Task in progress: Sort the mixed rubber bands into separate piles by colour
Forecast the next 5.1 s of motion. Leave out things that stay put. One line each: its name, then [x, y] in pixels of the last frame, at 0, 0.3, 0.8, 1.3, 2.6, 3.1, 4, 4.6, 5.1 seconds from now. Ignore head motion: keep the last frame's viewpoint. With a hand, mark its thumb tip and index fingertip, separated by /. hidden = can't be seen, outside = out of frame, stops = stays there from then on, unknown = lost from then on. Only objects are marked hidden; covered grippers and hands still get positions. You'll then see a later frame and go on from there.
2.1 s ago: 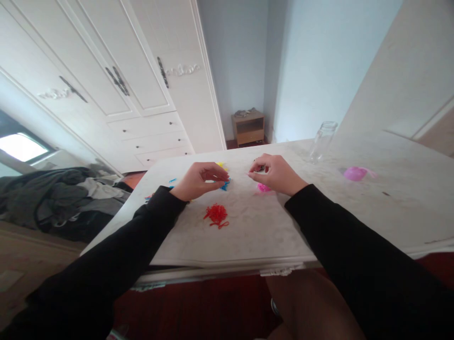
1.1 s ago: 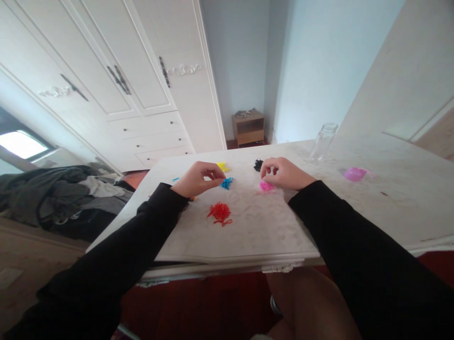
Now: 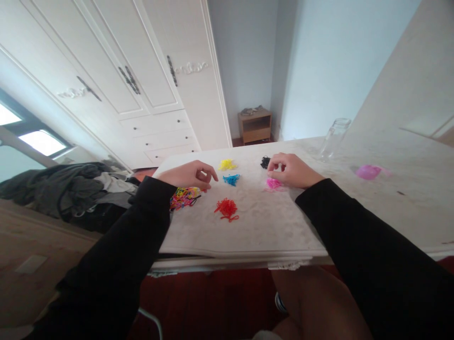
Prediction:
yellow rubber band: hidden [216, 186] [225, 184] [232, 183] [234, 182] [221, 164] hidden hidden hidden
left hand: [212, 190]/[217, 185] [220, 188]/[221, 181] [227, 185]/[225, 179] [231, 185]/[228, 180] [235, 178]/[231, 172] [224, 164]/[218, 161] [195, 199]/[204, 191] [201, 197]/[209, 190] [202, 192]/[208, 185]
right hand: [271, 174]/[272, 176] [271, 174]/[272, 176] [271, 173]/[272, 176] [266, 176]/[269, 178] [239, 184]/[238, 185] [244, 184]/[240, 188] [247, 185]/[243, 189] stops

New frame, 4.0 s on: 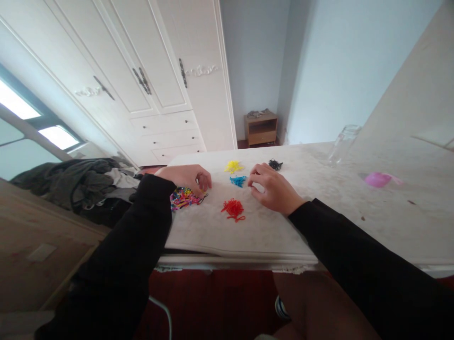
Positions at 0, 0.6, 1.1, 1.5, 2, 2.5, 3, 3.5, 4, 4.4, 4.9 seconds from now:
black rubber band: hidden hidden hidden hidden [211, 184] [234, 181] [263, 173] [269, 168] hidden hidden hidden
yellow rubber band: hidden hidden hidden hidden hidden hidden hidden [222, 191] [234, 185] stops
left hand: [202, 198]/[210, 191] [208, 196]/[215, 190] [209, 191]/[215, 184] [202, 200]/[213, 188] [213, 188]/[223, 173] [235, 183]/[238, 163] [212, 206]/[225, 195] [221, 191]/[227, 182] [236, 185]/[231, 178] [236, 182]/[233, 178] [236, 186]/[235, 177]
right hand: [253, 187]/[250, 190] [254, 188]/[251, 191] [254, 188]/[251, 192] [253, 189]/[251, 193] [254, 190]/[250, 193] [246, 199]/[234, 193] [264, 172]/[269, 179] [271, 163]/[280, 177] [275, 161]/[287, 178] [263, 174]/[266, 181] [246, 201]/[232, 191]

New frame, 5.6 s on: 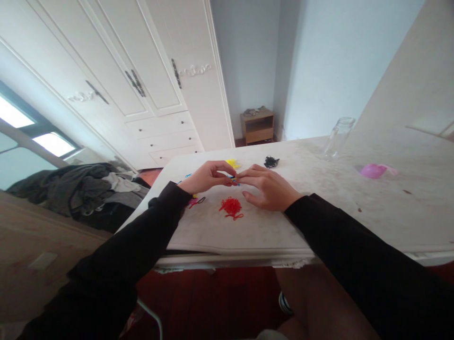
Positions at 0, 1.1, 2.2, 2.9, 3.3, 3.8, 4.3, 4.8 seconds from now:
yellow rubber band: [235, 178] [221, 168] hidden hidden hidden hidden hidden hidden
black rubber band: [233, 177] [220, 167] [233, 172] [224, 160] [226, 166] [234, 170] [238, 172] [275, 162]
left hand: [233, 183]/[234, 175] [224, 167]/[221, 159] [235, 177]/[234, 167] [227, 162]/[221, 161] [228, 168]/[227, 162] [234, 172]/[232, 164] [236, 174]/[236, 165] [229, 167]/[230, 161]
right hand: [243, 193]/[234, 186] [245, 191]/[239, 188] [242, 194]/[228, 182] [250, 187]/[236, 176] [252, 186]/[242, 179] [251, 187]/[240, 179] [252, 188]/[237, 176] [279, 165]/[272, 162]

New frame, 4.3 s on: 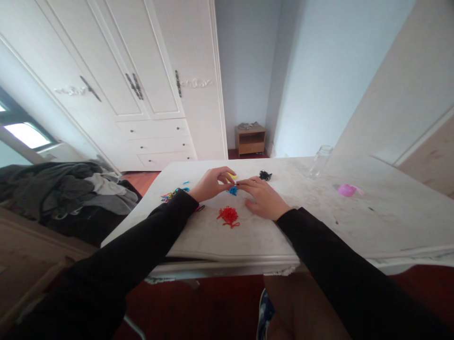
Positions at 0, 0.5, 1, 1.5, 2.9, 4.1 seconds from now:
black rubber band: [236, 183] [269, 176] hidden hidden hidden hidden
left hand: [235, 185]/[235, 177] [228, 178]/[229, 172] [226, 178]/[228, 171] [225, 179]/[227, 172] [223, 180]/[226, 172] [224, 182]/[228, 175]
right hand: [248, 198]/[235, 187] [272, 179]/[266, 176] [274, 176]/[270, 177] [274, 177]/[270, 178] stops

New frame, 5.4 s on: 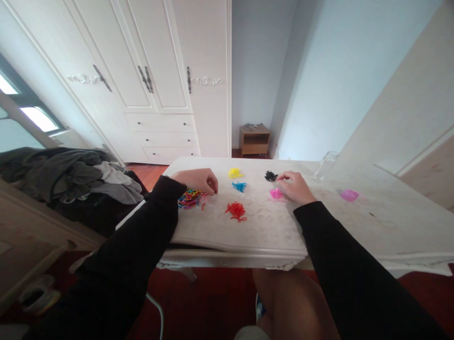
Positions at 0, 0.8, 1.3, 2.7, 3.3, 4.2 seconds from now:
red rubber band: hidden [215, 181] [220, 186] [243, 179] [241, 200] hidden
pink rubber band: hidden hidden [221, 184] [242, 178] [241, 179] [246, 182]
black rubber band: hidden hidden [221, 185] [241, 178] [241, 180] [244, 181]
left hand: [211, 195]/[215, 196] [214, 188]/[222, 186] [223, 186]/[223, 183] [243, 182]/[241, 179] [244, 181]/[239, 178] [248, 185]/[243, 180]
right hand: [280, 181]/[277, 183] [279, 181]/[276, 184] [279, 183]/[275, 185] [244, 180]/[241, 181] [243, 201]/[241, 197] [248, 181]/[248, 185]

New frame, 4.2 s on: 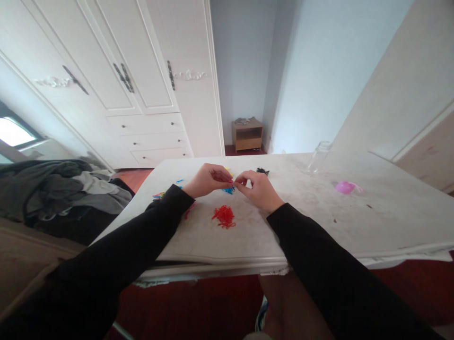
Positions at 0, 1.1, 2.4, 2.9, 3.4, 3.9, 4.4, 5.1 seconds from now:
pink rubber band: [233, 183] [271, 188] hidden hidden hidden hidden hidden hidden
black rubber band: [231, 182] [234, 181] [238, 184] [264, 174] hidden hidden hidden hidden
left hand: [235, 187]/[230, 181] [235, 181]/[229, 175] [241, 184]/[233, 180] [235, 177]/[228, 174] [221, 161]/[216, 159] [184, 182]/[182, 179] [185, 189]/[185, 183] [182, 186]/[176, 184]
right hand: [234, 182]/[236, 186] [274, 186]/[272, 184] [251, 202]/[239, 187] [269, 177]/[262, 172] [274, 176]/[268, 170] [276, 177]/[270, 172] [277, 177]/[272, 174] [277, 177]/[273, 179]

